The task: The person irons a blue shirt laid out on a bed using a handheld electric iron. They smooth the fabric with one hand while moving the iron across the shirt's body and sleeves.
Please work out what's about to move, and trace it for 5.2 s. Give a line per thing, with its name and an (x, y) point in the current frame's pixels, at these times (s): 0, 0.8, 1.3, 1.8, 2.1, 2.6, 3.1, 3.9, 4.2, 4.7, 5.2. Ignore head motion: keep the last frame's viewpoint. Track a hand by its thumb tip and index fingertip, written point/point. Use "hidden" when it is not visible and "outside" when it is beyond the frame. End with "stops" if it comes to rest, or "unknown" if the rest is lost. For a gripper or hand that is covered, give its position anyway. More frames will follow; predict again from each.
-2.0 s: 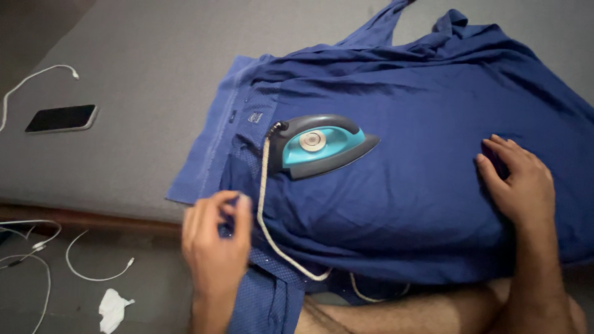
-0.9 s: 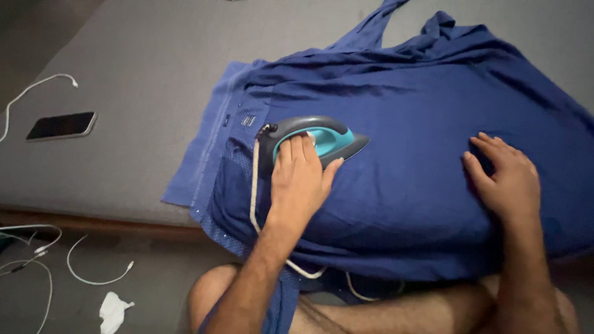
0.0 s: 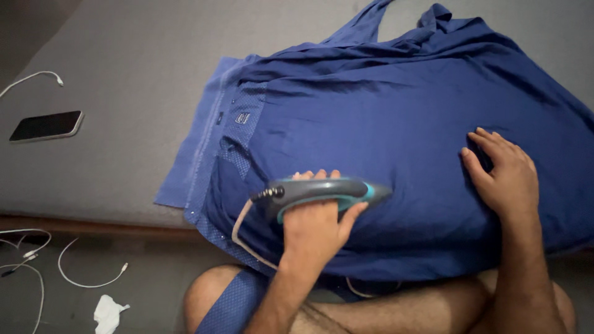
grey and turquoise electric iron: (322, 198) (308, 148) (289, 121) (303, 161) (327, 202) (387, 233) (307, 174) (256, 131) (300, 143) (329, 132) (315, 124)
left hand: (365, 205)/(335, 176) (353, 145)/(325, 139) (326, 109)/(301, 112) (346, 153)/(318, 152) (372, 197)/(341, 186) (428, 246)/(407, 211) (353, 157)/(328, 166) (291, 113)/(274, 123) (339, 142)/(320, 135) (368, 134)/(347, 129) (353, 115)/(333, 120)

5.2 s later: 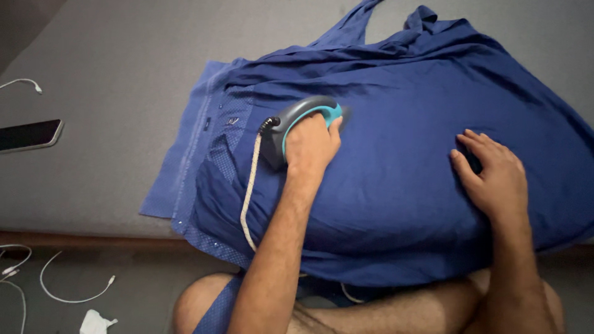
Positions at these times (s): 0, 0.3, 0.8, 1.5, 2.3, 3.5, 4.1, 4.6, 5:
grey and turquoise electric iron: (302, 129) (307, 145) (320, 194) (343, 195) (375, 225) (344, 209) (377, 233) (287, 190) (288, 194)
left hand: (340, 119)/(320, 124) (346, 140)/(326, 136) (364, 192)/(341, 174) (383, 211)/(366, 188) (417, 250)/(403, 210) (388, 219)/(362, 185) (407, 243)/(401, 211) (327, 181)/(302, 170) (328, 203)/(309, 173)

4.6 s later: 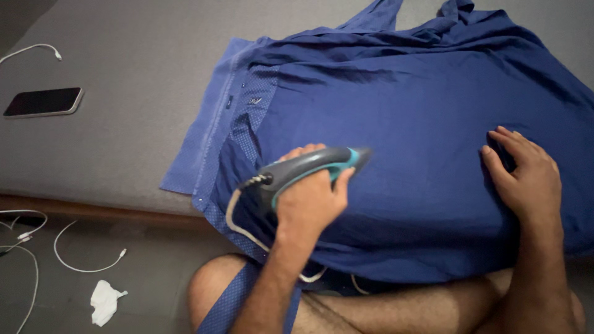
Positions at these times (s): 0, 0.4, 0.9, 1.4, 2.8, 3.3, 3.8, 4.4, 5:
grey and turquoise electric iron: (309, 175) (311, 180) (318, 193) (309, 174) (309, 156) (310, 156) (307, 132) (324, 168) (297, 105)
left hand: (351, 170)/(327, 156) (352, 192)/(334, 161) (344, 213)/(342, 172) (340, 188)/(334, 157) (308, 168)/(307, 137) (317, 155)/(312, 145) (317, 129)/(316, 114) (336, 172)/(335, 160) (309, 106)/(305, 98)

